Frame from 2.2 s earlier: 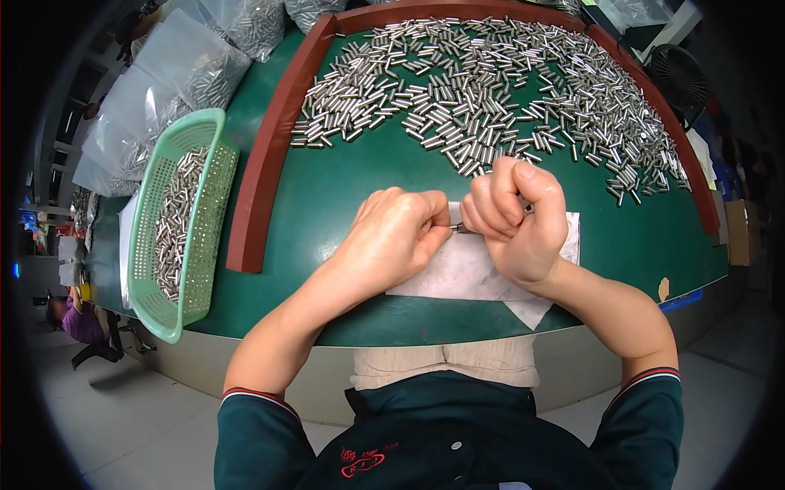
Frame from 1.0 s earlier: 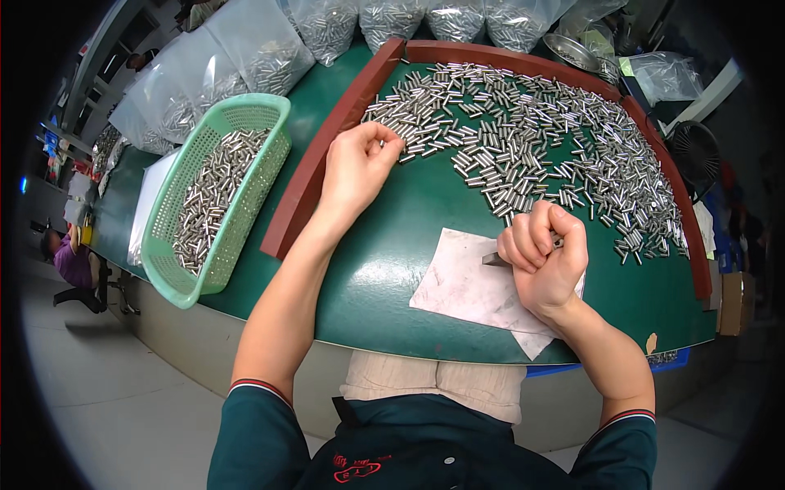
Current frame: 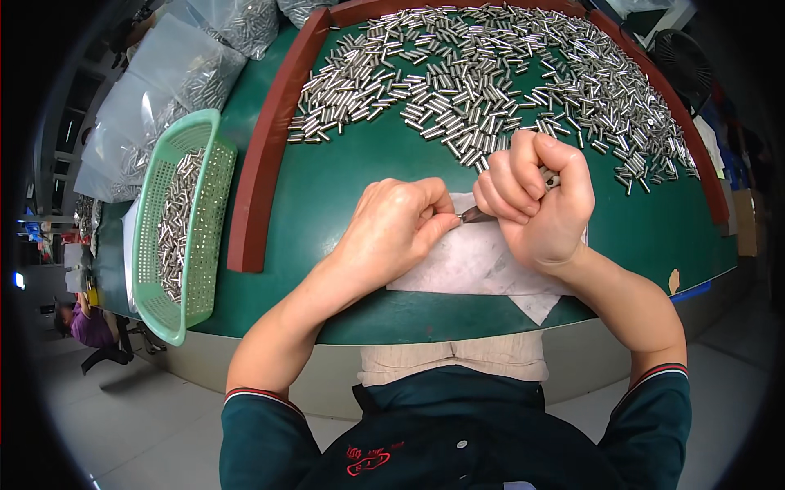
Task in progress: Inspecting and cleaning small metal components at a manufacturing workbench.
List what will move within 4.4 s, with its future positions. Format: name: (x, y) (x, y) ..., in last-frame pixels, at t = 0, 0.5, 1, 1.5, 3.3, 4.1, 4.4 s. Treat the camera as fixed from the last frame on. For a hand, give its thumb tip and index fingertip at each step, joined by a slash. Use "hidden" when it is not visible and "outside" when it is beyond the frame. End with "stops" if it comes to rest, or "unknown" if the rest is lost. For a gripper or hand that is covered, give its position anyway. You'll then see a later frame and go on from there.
small metal tube: (459, 218) (460, 218) (458, 216) (459, 216) (422, 161) hidden hidden
left hand: (446, 221)/(437, 217) (448, 221)/(435, 221) (447, 221)/(435, 218) (447, 221)/(436, 218) (432, 168)/(414, 159) (354, 126)/(335, 127) (350, 126)/(335, 129)

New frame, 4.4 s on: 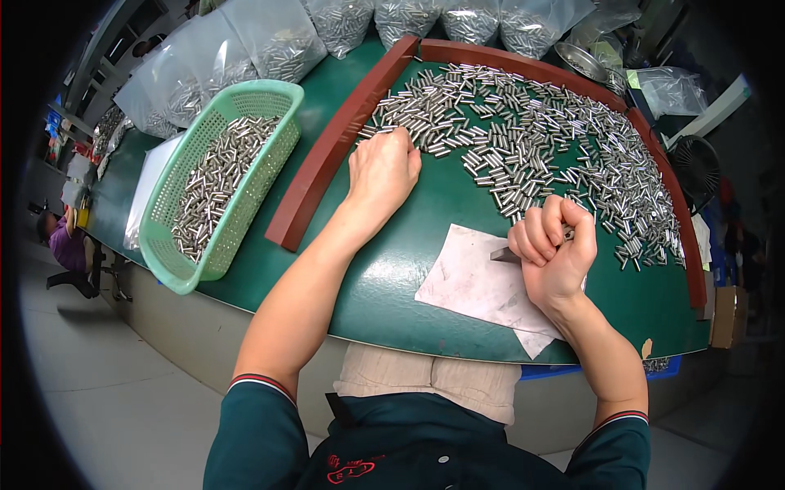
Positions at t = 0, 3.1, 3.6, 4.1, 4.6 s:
left hand: (413, 154)/(400, 151) (474, 258)/(464, 248) (473, 257)/(465, 248) (472, 256)/(464, 248) (477, 252)/(469, 245)

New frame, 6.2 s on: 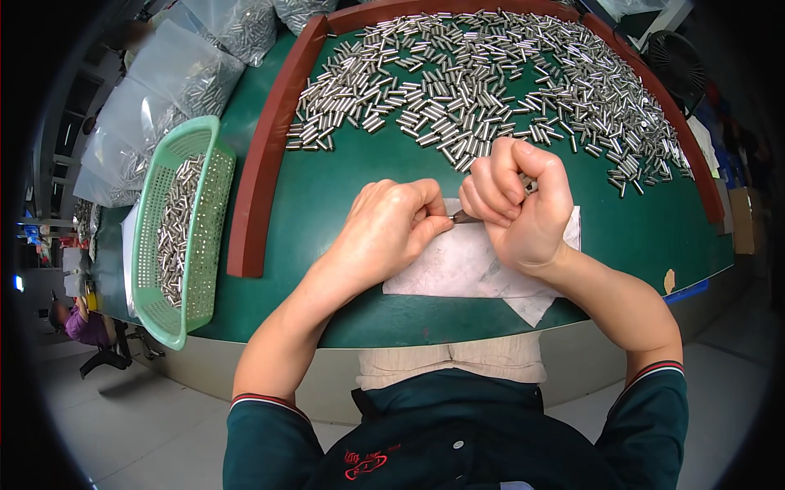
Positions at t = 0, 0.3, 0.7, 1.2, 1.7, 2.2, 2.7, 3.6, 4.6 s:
small metal tube: (449, 218) (409, 161) (385, 173) (414, 171) hidden hidden hidden hidden hidden
left hand: (440, 221)/(427, 218) (409, 155)/(411, 172) (421, 171)/(421, 164) (430, 183)/(416, 164) (328, 109)/(339, 135) (380, 131)/(370, 128) (378, 133)/(370, 121) (395, 137)/(359, 151) (427, 225)/(420, 217)

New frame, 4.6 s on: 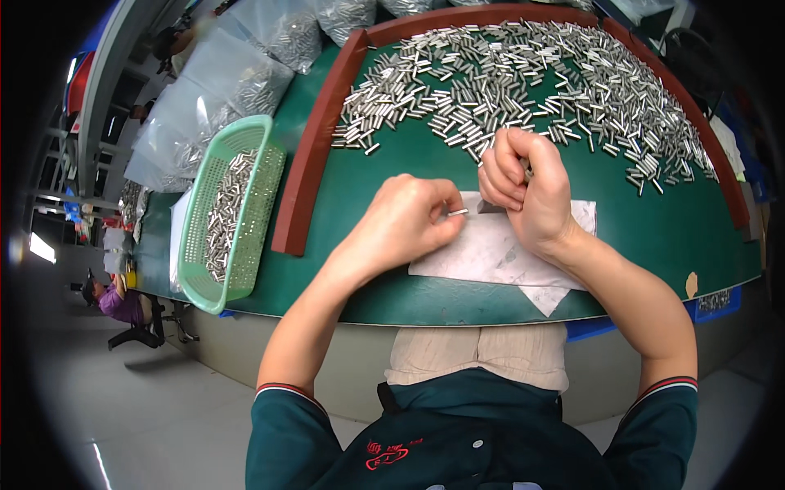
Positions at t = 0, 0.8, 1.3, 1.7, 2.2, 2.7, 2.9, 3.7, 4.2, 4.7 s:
small metal tube: (456, 213) (466, 215) (464, 214) (463, 215) (464, 215) (466, 213) (465, 213) (468, 206) (426, 147) (422, 155)
left hand: (450, 215)/(444, 207) (453, 223)/(447, 215) (453, 223)/(446, 216) (456, 221)/(448, 217) (453, 222)/(445, 216) (454, 221)/(446, 217) (453, 222)/(445, 217) (458, 211)/(450, 208) (413, 143)/(425, 148) (407, 138)/(429, 153)
right hand: (508, 135)/(521, 176) (515, 139)/(525, 185) (513, 137)/(521, 188) (496, 156)/(507, 200) (506, 147)/(517, 192) (514, 143)/(523, 185) (518, 142)/(524, 185) (514, 139)/(525, 185) (518, 134)/(526, 182) (519, 131)/(528, 177)

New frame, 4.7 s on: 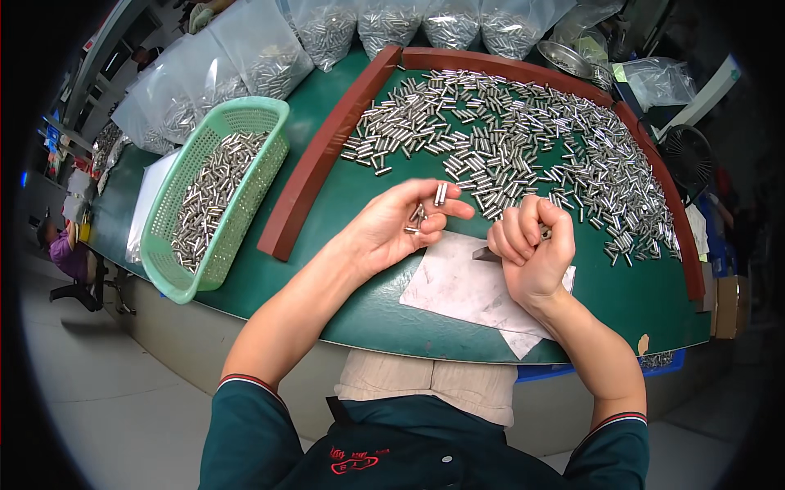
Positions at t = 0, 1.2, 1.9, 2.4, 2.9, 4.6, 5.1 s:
small metal tube: (440, 194) (426, 183) hidden hidden hidden hidden hidden
left hand: (430, 174)/(447, 194) (418, 179)/(430, 180) (447, 151)/(444, 160) (268, 123)/(255, 120) (369, 168)/(372, 162) (412, 155)/(428, 167) (390, 168)/(384, 160)

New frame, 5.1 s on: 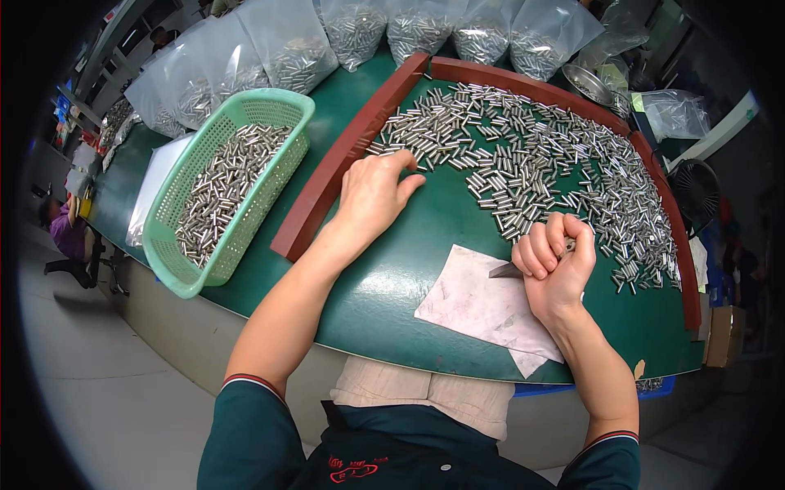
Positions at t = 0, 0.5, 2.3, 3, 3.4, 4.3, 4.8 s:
left hand: (414, 179)/(407, 170) (429, 155)/(427, 165) (466, 275)/(461, 271) (466, 276)/(458, 274) (469, 270)/(460, 268) (428, 164)/(411, 169) (431, 172)/(427, 176)

